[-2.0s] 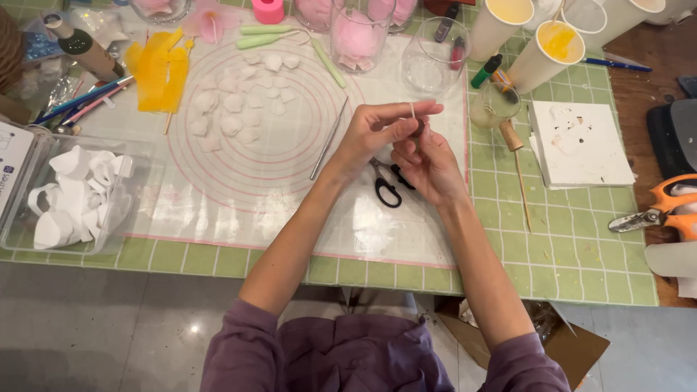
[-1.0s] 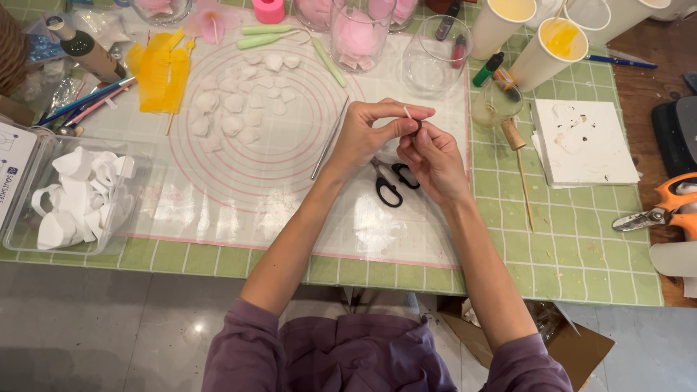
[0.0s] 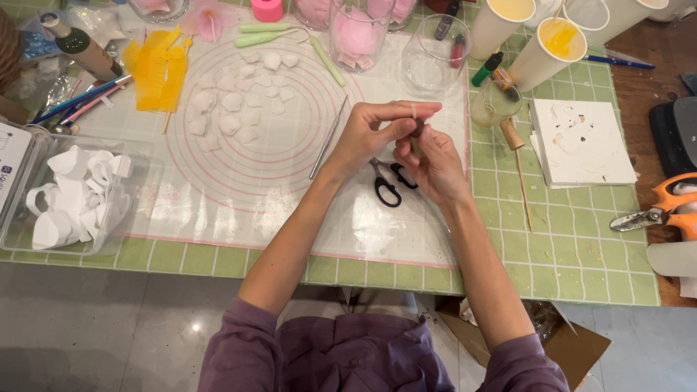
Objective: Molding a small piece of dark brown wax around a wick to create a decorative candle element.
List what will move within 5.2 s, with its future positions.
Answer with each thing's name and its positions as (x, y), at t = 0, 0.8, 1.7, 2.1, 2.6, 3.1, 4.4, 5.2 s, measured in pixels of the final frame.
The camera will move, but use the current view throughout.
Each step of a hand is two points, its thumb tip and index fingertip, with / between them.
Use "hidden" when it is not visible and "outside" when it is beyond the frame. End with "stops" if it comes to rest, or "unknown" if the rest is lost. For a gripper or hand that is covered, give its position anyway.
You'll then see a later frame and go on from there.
left hand: (415, 125)/(430, 112) (414, 123)/(422, 107) (406, 111)/(428, 98) (414, 124)/(426, 106) (421, 123)/(429, 110) (413, 117)/(423, 105) (423, 131)/(434, 110) (414, 119)/(420, 106)
right hand: (430, 126)/(408, 139) (422, 128)/(404, 133) (435, 124)/(416, 145) (430, 124)/(412, 143) (430, 126)/(412, 143) (435, 122)/(405, 135) (450, 118)/(423, 133) (450, 120)/(408, 127)

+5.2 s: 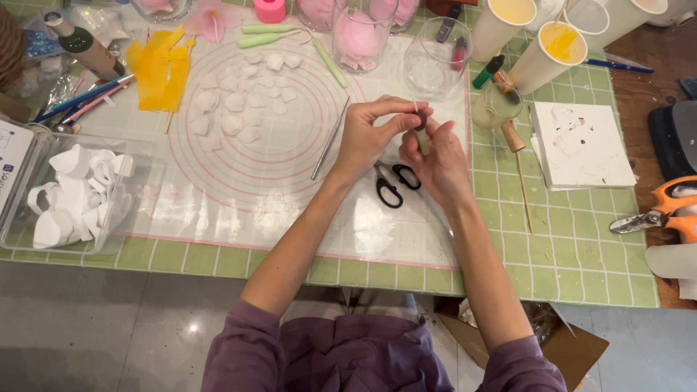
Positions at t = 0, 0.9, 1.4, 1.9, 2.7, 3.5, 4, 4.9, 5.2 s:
left hand: (416, 120)/(423, 106) (410, 120)/(423, 117) (410, 118)/(421, 106) (412, 118)/(425, 116) (410, 114)/(425, 102) (414, 124)/(425, 111) (412, 122)/(419, 112) (419, 125)/(428, 120) (423, 124)/(432, 113)
right hand: (451, 121)/(410, 128) (429, 125)/(407, 143) (424, 130)/(404, 135) (425, 129)/(412, 151) (429, 128)/(408, 141) (430, 129)/(406, 144) (428, 126)/(402, 132) (438, 122)/(412, 143) (445, 122)/(415, 141)

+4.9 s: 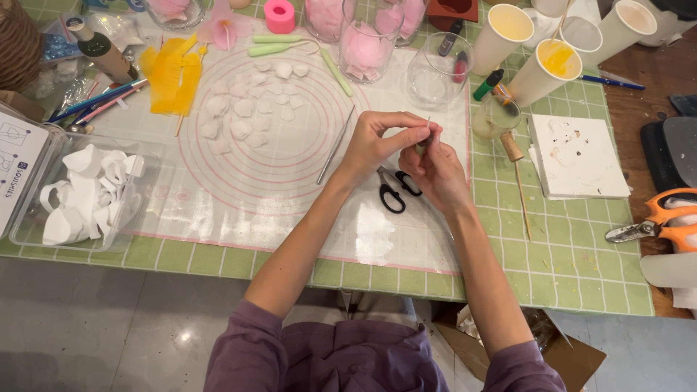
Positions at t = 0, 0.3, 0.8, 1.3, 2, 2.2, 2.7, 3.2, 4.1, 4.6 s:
left hand: (422, 134)/(431, 129) (425, 133)/(435, 123) (426, 138)/(437, 126) (417, 128)/(425, 116) (420, 123)/(433, 118) (417, 122)/(429, 104) (421, 127)/(430, 115) (423, 130)/(433, 116) (423, 130)/(434, 118) (421, 126)/(433, 105)
right hand: (439, 132)/(414, 151) (447, 132)/(417, 149) (443, 129)/(420, 145) (434, 133)/(412, 135) (430, 136)/(412, 146) (431, 133)/(410, 144) (430, 135)/(414, 152) (434, 133)/(417, 150) (445, 130)/(413, 146) (443, 130)/(418, 148)

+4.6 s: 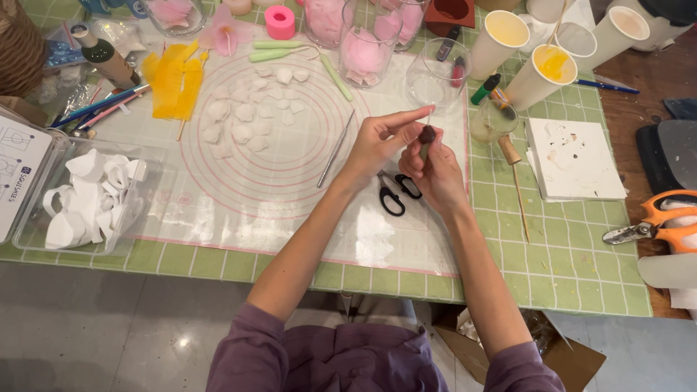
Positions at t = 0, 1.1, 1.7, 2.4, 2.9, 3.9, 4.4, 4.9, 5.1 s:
dark brown wax bud on green stem with wick: (427, 137) (412, 136) (417, 137) (420, 135) (419, 140) (421, 140) stops
left hand: (419, 130)/(431, 110) (410, 125)/(419, 120) (414, 130)/(424, 124) (415, 126)/(424, 117) (420, 134)/(429, 129) (417, 134)/(433, 125) stops
right hand: (440, 134)/(416, 152) (435, 134)/(396, 144) (425, 139)/(409, 149) (426, 141)/(407, 141) (425, 143)/(405, 153) (429, 144)/(409, 152) (421, 144)/(411, 140) stops

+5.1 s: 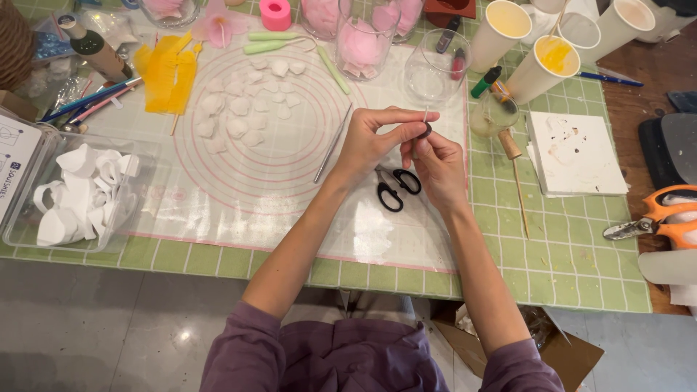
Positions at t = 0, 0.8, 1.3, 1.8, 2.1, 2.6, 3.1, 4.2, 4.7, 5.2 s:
small white wax petal: (283, 111) (283, 111) (283, 111) (283, 111) (283, 111) (283, 111) hidden hidden hidden (423, 129)
left hand: (420, 130)/(430, 117) (418, 128)/(426, 114) (424, 136)/(429, 115) (428, 143)/(434, 116) (425, 144)/(432, 115) (419, 137)/(431, 119) (285, 99)/(287, 94) (385, 113)/(394, 103) (405, 123)/(406, 110) (417, 134)/(423, 120)
right hand: (421, 139)/(406, 138) (433, 131)/(411, 133) (449, 126)/(419, 138) (445, 127)/(423, 128) (441, 129)/(422, 130) (437, 134)/(413, 130) (425, 136)/(415, 116) (423, 134)/(415, 123) (421, 135)/(407, 124) (443, 141)/(418, 130)

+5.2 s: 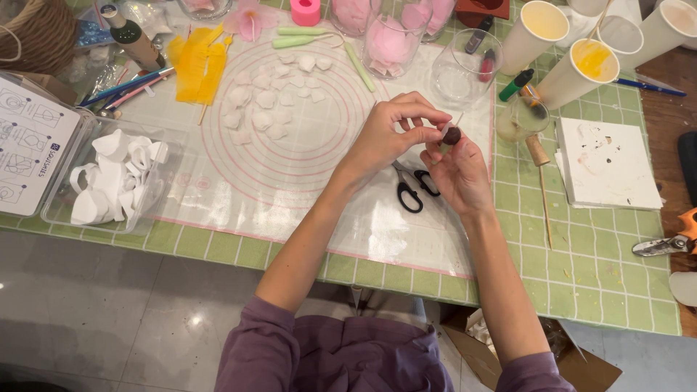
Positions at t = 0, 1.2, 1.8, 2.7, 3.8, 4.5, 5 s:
dark brown wax bud on green stem with wick: (451, 137) (489, 181) (465, 141) (443, 140) (444, 140) (440, 141) (439, 133)
small white wax petal: (446, 130) (481, 177) (393, 144) (309, 113) stops
left hand: (439, 134)/(447, 120) (477, 193)/(489, 170) (442, 133)/(450, 118) (431, 137)/(441, 113) (443, 145)/(454, 126) (441, 142)/(448, 131) (436, 129)/(448, 119)
right hand: (467, 142)/(441, 130) (501, 183)/(469, 160) (485, 145)/(461, 131) (462, 139)/(430, 141) (458, 138)/(440, 150) (454, 138)/(435, 147) (451, 135)/(429, 147)

